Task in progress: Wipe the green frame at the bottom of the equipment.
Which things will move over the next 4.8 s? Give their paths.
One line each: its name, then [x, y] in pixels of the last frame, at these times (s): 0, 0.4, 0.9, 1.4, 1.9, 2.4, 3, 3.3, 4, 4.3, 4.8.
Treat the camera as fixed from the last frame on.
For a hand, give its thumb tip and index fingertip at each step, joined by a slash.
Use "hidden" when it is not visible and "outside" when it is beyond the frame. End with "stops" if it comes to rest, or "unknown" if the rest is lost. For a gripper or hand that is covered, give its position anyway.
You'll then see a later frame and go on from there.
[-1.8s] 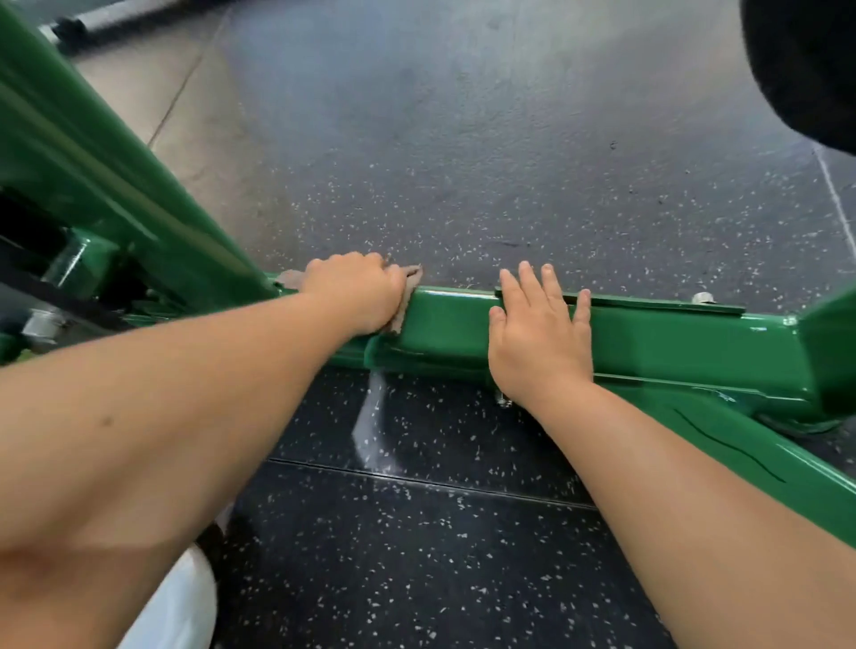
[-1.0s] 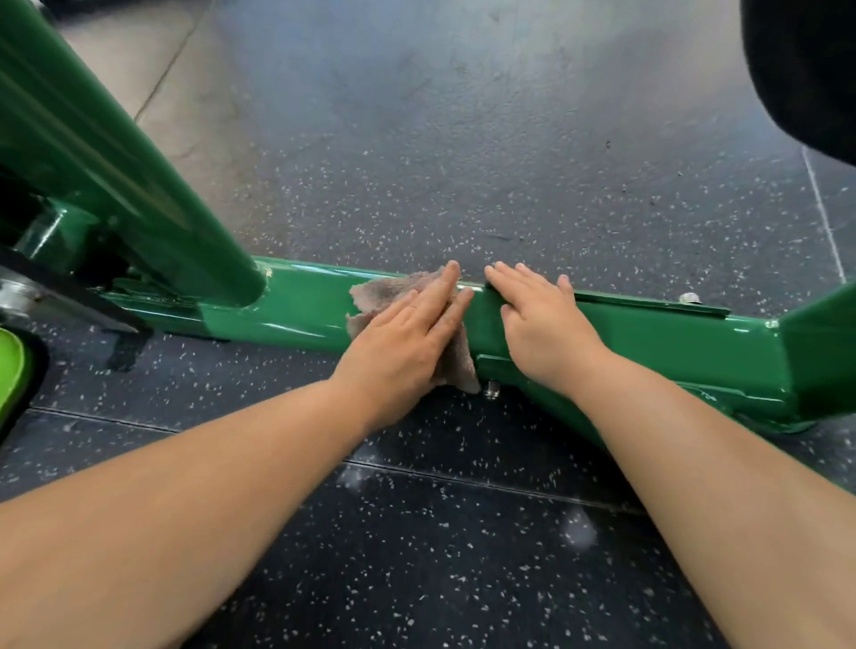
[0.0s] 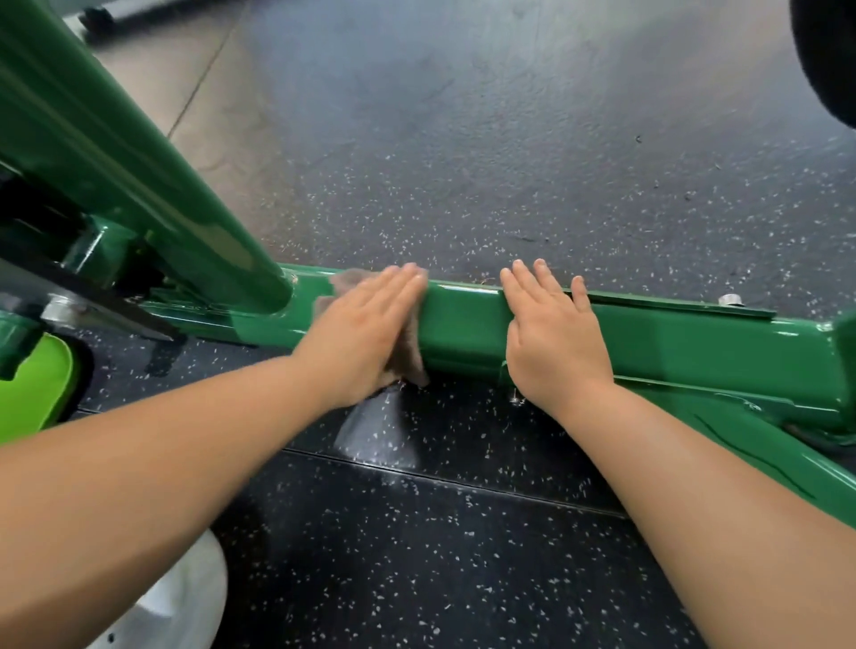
gray-brown cleaning cloth: [381, 321] [341, 310] [357, 312] [290, 362] [373, 349] [485, 292] [698, 340] [783, 352] [661, 278] [662, 297] [599, 293]
left hand: [397, 379]/[421, 273] [364, 301]/[358, 300] [407, 337]/[399, 293] [246, 344]/[240, 340] [328, 305]/[311, 274] [522, 308]/[527, 276] [619, 340]/[675, 280] [594, 335]/[608, 299] [569, 336]/[548, 269] [569, 331]/[538, 271] [563, 327]/[537, 276]
right hand: [523, 311]/[509, 258] [483, 293]/[499, 265] [469, 300]/[484, 267] [450, 302]/[464, 270] [497, 301]/[490, 268] [574, 317]/[556, 257] [713, 319]/[706, 276] [758, 371]/[788, 306] [651, 291]/[635, 263] [652, 282]/[655, 296] [576, 330]/[584, 272]

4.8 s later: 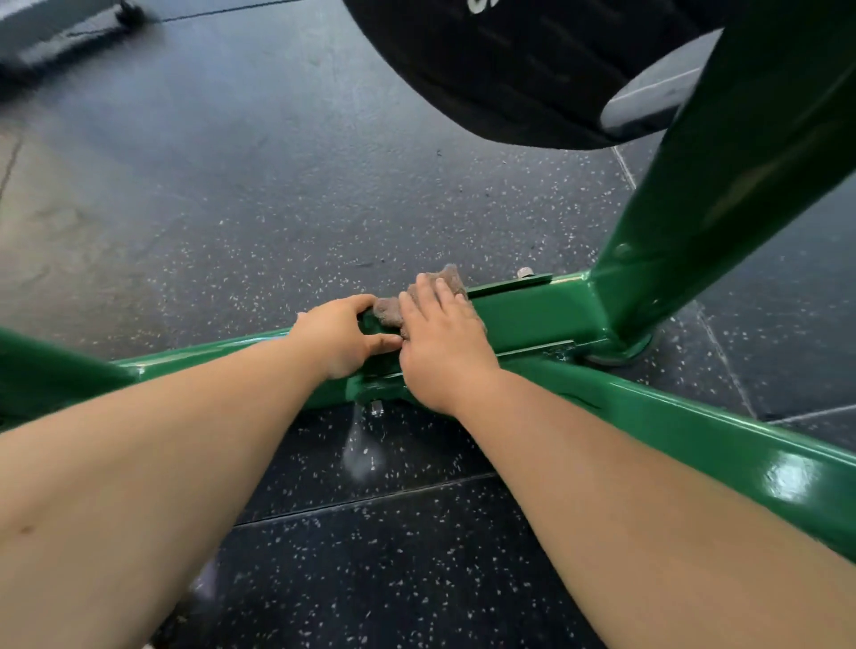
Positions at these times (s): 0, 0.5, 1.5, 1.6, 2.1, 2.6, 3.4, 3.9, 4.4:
gray-brown cleaning cloth: [421, 300] [488, 374] [502, 413] [505, 414] [662, 415] [637, 393] [442, 394] [485, 412] [638, 469]
left hand: [403, 337]/[377, 297] [429, 323]/[472, 309] [472, 357]/[509, 355] [473, 367]/[507, 363] [449, 341]/[512, 318] [440, 335]/[512, 321] [433, 318]/[504, 321] [454, 332]/[509, 319] [617, 484]/[649, 427]
right hand: [410, 337]/[407, 286] [453, 418]/[492, 339] [521, 423]/[510, 382] [512, 418]/[505, 367] [624, 409]/[665, 387] [622, 382]/[635, 383] [446, 428]/[462, 362] [509, 430]/[519, 363] [747, 514]/[781, 453]

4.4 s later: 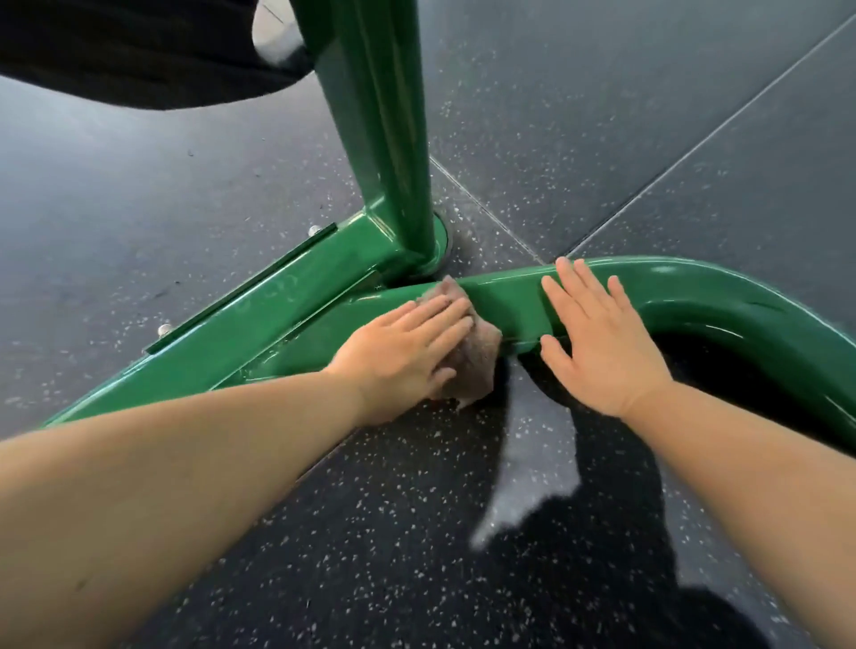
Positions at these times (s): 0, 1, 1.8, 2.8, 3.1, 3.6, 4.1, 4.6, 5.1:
gray-brown cleaning cloth: [461, 345] [524, 307] [491, 293] [606, 284] [651, 277] [728, 302] [758, 306] [713, 295] [840, 355]
left hand: [448, 365]/[458, 309] [551, 321]/[533, 251] [519, 298]/[473, 284] [645, 337]/[615, 250] [692, 325]/[663, 269] [772, 269]/[723, 281] [784, 355]/[787, 296] [748, 328]/[743, 271] [776, 279]/[737, 285]
right hand: [544, 334]/[553, 279] [617, 297]/[627, 255] [640, 271]/[613, 248] [737, 252]/[698, 212] outside/[839, 290] outside outside outside outside/[843, 326]

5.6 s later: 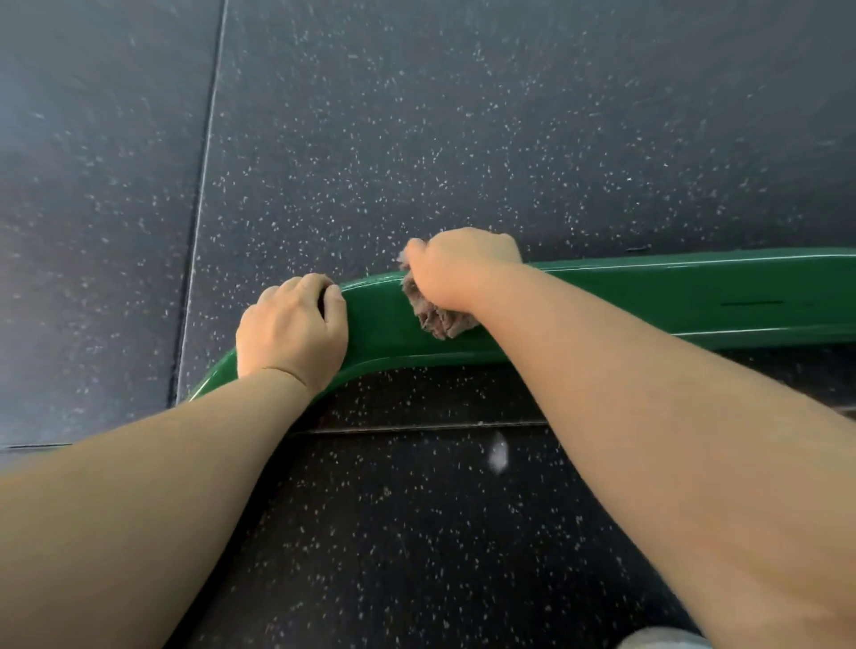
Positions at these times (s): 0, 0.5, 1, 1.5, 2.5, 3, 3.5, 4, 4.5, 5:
gray-brown cleaning cloth: [439, 297] [447, 292] [525, 333] [656, 316] [821, 270] [828, 264] outside outside outside outside
left hand: [326, 281]/[330, 292] [324, 282]/[330, 295] [394, 274]/[399, 258] [540, 246]/[543, 249] [633, 257]/[607, 268] [637, 259]/[611, 256] [735, 224]/[734, 245] outside outside outside
right hand: [429, 233]/[426, 262] [430, 330]/[432, 265] [530, 357]/[519, 289] [682, 345]/[675, 269] [807, 253]/[812, 236] outside/[833, 254] outside outside outside outside

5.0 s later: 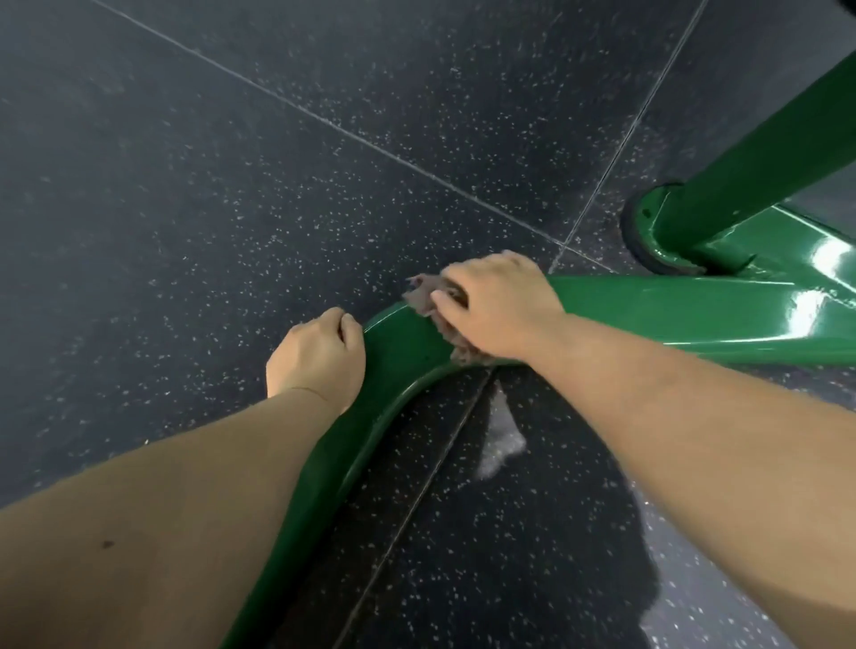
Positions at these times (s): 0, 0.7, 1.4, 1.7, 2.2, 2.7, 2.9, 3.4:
gray-brown cleaning cloth: [449, 313] [598, 316] [566, 319] [763, 327] [721, 285] [822, 299] [765, 290] [831, 343]
left hand: [338, 313]/[345, 346] [430, 268]/[421, 302] [498, 267]/[499, 252] [636, 270]/[625, 270] [631, 273]/[626, 250] [690, 285]/[684, 262] stops
right hand: [458, 276]/[466, 288] [562, 357]/[590, 279] [572, 362]/[568, 290] [735, 369]/[778, 286] [717, 279]/[694, 272] [800, 300]/[845, 275] [772, 308]/[785, 266] outside

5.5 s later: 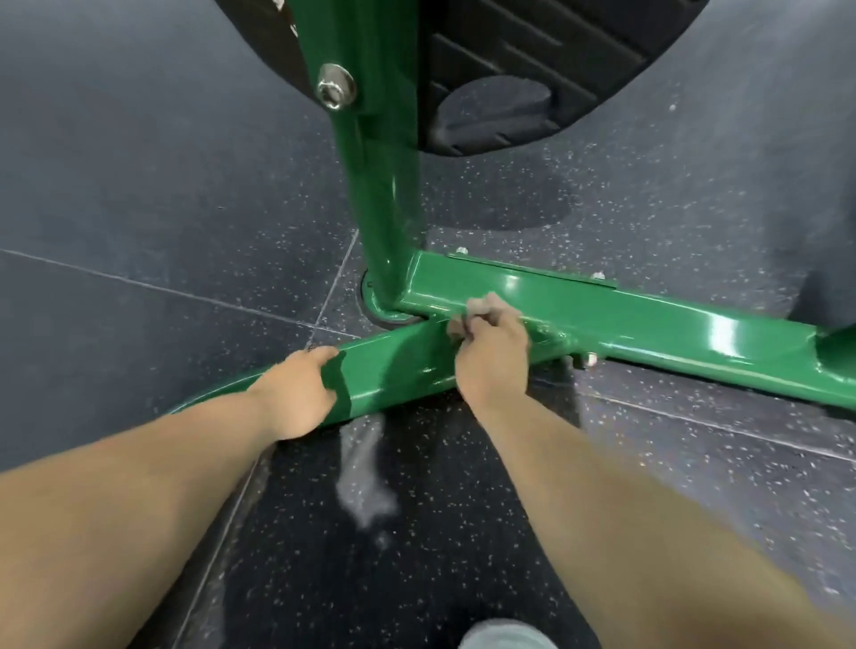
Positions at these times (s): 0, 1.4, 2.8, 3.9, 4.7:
gray-brown cleaning cloth: [484, 317] [697, 333] [543, 281] [481, 358] [215, 407]
left hand: [332, 393]/[333, 345] [498, 363]/[505, 306] [441, 353]/[406, 309] [454, 342]/[469, 344] [156, 338]/[177, 316]
right hand: [467, 343]/[453, 331] [690, 364]/[699, 311] [533, 300]/[532, 269] [492, 339]/[471, 331] [219, 395]/[227, 357]

